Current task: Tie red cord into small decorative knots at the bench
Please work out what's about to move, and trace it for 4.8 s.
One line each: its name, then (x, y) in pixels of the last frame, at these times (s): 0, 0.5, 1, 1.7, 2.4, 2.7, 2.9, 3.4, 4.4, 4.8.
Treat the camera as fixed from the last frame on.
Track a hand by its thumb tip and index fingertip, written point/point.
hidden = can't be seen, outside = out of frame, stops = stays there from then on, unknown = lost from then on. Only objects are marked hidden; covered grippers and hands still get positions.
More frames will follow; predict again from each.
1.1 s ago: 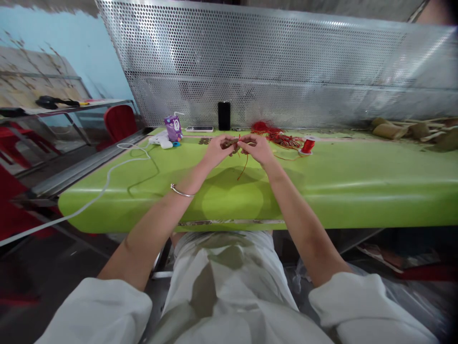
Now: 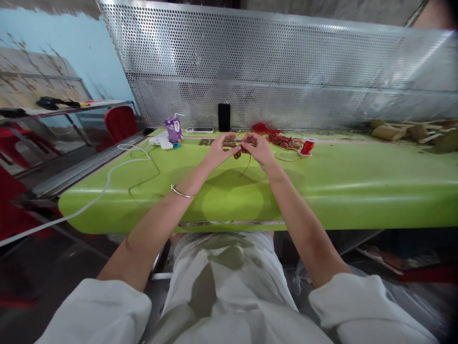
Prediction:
left hand: (238, 150)/(236, 137) (239, 156)/(242, 142) (240, 154)/(243, 139) (234, 155)/(242, 140) (238, 150)/(239, 140) (238, 148)/(238, 144) (238, 147)/(238, 143) (237, 146)/(236, 144) (236, 151)/(236, 152) (240, 152)/(235, 159)
right hand: (239, 143)/(243, 141) (238, 143)/(243, 142) (239, 146)/(242, 143) (238, 148)/(241, 143) (237, 150)/(240, 145) (236, 149)/(241, 145) (236, 148)/(242, 146) (235, 152)/(239, 145) (235, 148)/(239, 146) (236, 146)/(240, 144)

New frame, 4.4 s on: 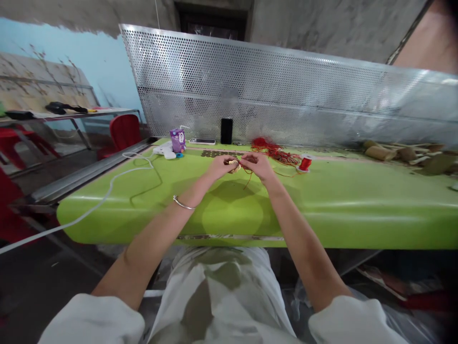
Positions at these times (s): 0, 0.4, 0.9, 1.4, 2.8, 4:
right hand: (238, 162)/(242, 160) (238, 160)/(243, 158) (244, 160)/(245, 158) (235, 170)/(233, 171) (237, 168)/(236, 168) (238, 171)/(235, 175)

